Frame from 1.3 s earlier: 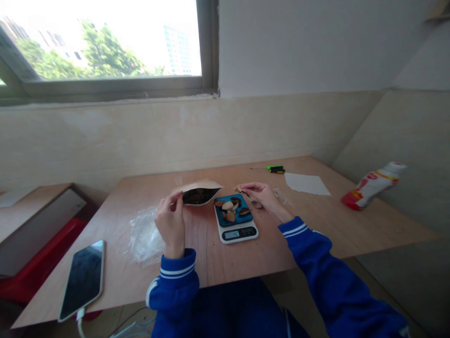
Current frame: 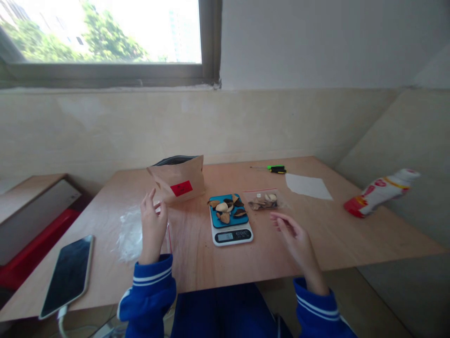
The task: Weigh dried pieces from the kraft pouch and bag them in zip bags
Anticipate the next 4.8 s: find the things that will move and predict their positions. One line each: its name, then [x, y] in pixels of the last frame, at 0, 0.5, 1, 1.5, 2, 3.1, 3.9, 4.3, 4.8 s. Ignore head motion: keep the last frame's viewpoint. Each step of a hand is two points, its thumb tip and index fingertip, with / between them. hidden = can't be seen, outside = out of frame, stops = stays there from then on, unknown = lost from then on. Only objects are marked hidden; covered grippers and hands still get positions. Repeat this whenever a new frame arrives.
clear zip bag: [137, 233] [137, 233] [147, 232] [148, 231] [150, 231] [181, 249] [191, 228] stops
dark oblong dried piece: [239, 213] [239, 213] [239, 213] [246, 215] [276, 232] stops
left hand: [164, 202]/[156, 189] [168, 232]/[164, 226] [165, 237]/[166, 230] [166, 238]/[167, 232] [160, 239]/[161, 235] [160, 243]/[156, 251] [181, 216]/[179, 222] stops
right hand: [277, 218]/[271, 215] [273, 227]/[267, 224] [255, 227]/[248, 223] [251, 219]/[248, 219] [275, 232]/[273, 228] [205, 251]/[207, 263] [224, 220]/[217, 210] [226, 219]/[220, 211] [229, 218]/[225, 211]

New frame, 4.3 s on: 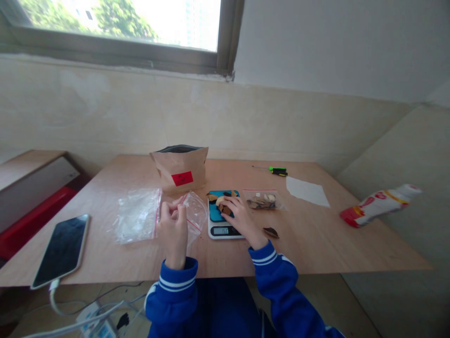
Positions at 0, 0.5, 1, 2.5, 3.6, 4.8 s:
clear zip bag: [191, 217] [191, 217] [192, 219] [188, 217] [193, 221] [217, 226]
bunch of tan and dark dried pieces: [224, 205] [226, 204] [226, 199] [192, 220] [194, 222] [215, 234]
left hand: [181, 206]/[178, 213] [180, 207]/[178, 214] [183, 207]/[181, 214] [174, 209]/[175, 216] [177, 210]/[176, 217] [193, 217]/[199, 219]
right hand: [223, 214]/[218, 205] [226, 213]/[223, 205] [225, 205]/[228, 198] [205, 195]/[201, 191] [210, 202]/[203, 189] [241, 215]/[237, 216]

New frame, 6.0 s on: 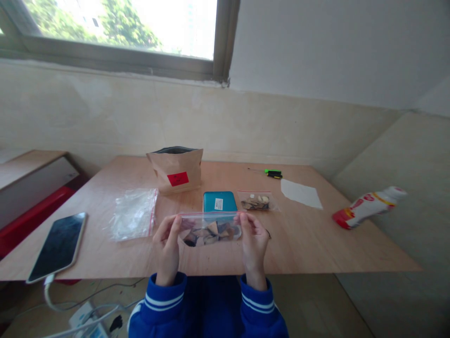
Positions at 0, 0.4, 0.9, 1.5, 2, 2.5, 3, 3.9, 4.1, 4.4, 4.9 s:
left hand: [178, 218]/[184, 220] [177, 217]/[184, 224] [181, 217]/[186, 219] [180, 218]/[183, 221] [190, 223]/[188, 223] [189, 223]/[186, 223] [192, 224]/[191, 221] [191, 223]/[192, 223] [198, 226]/[197, 223] [199, 227]/[198, 227] [196, 230]/[195, 229]
right hand: [242, 214]/[237, 215] [233, 215]/[230, 213] [230, 218]/[228, 220] [235, 218]/[233, 220] [229, 221]/[228, 223] [230, 221]/[230, 222] [225, 225]/[225, 226] [220, 226]/[219, 223] [219, 227]/[217, 223] [219, 226]/[218, 228] [225, 228]/[227, 214]

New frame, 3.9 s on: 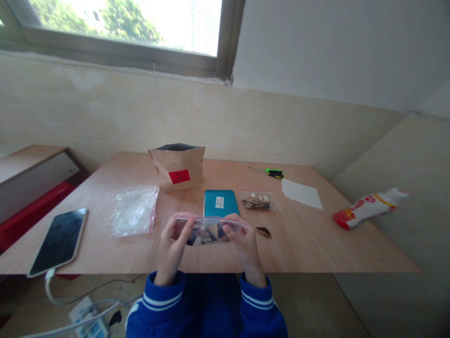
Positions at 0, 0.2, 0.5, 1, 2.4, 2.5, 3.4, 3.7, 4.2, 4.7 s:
clear zip bag: [210, 231] [211, 231] [211, 232] [210, 234] [209, 237] [210, 236] [243, 199] [258, 199] [255, 198] [255, 198]
bunch of tan and dark dried pieces: [210, 235] [210, 236] [210, 237] [210, 237] [210, 243] [211, 242] [245, 206] [259, 202] stops
dark oblong dried piece: [264, 231] [264, 231] [264, 231] [264, 231] [264, 231] [264, 231] [264, 231] [264, 231] [262, 229] [254, 220]
left hand: [193, 220]/[193, 221] [200, 223]/[198, 221] [201, 224]/[199, 224] [198, 227]/[197, 227] [211, 229]/[212, 228] [209, 227]/[209, 226] [176, 212]/[184, 205] [173, 215]/[183, 217] [176, 215]/[184, 218] [171, 215]/[179, 218]
right hand: [222, 224]/[220, 221] [220, 225]/[218, 221] [221, 224]/[220, 226] [227, 226]/[229, 212] [220, 221]/[217, 229] [217, 221]/[217, 226] [259, 201]/[261, 200] [274, 192]/[278, 198] [264, 232]/[264, 220] [253, 222]/[251, 221]

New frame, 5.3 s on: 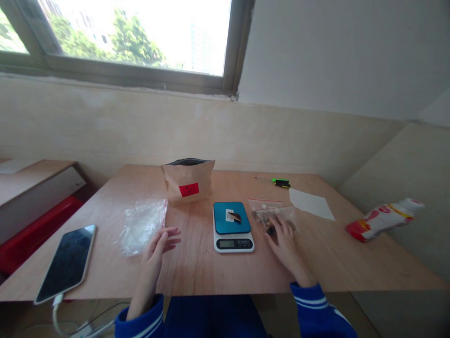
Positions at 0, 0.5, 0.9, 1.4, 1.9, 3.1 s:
kraft pouch with red label: [188, 180] [189, 178] [189, 191] [187, 198] [190, 201] [194, 200]
left hand: [170, 232]/[176, 232] [188, 183]/[187, 165] [190, 195]/[196, 192] [192, 219]/[201, 215] [197, 220]/[200, 215] [189, 213]/[192, 206]
right hand: [267, 230]/[267, 217] [257, 218]/[256, 204] [212, 186]/[200, 188] [209, 200]/[196, 199] [194, 206]/[187, 205] [232, 207]/[232, 202]

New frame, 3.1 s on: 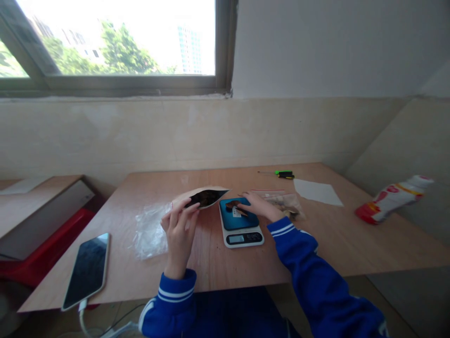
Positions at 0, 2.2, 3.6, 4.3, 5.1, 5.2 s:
tan dried piece: hidden hidden [241, 208] [236, 217] stops
pale tan dried piece: hidden hidden hidden [254, 198] [248, 207] [248, 207]
left hand: [196, 213]/[199, 206] [196, 222]/[195, 210] [184, 197]/[180, 185] stops
right hand: [238, 203]/[237, 198] [211, 212]/[207, 210] [243, 211]/[237, 202] [258, 198]/[257, 194] [261, 197]/[259, 198] [265, 195]/[261, 195]

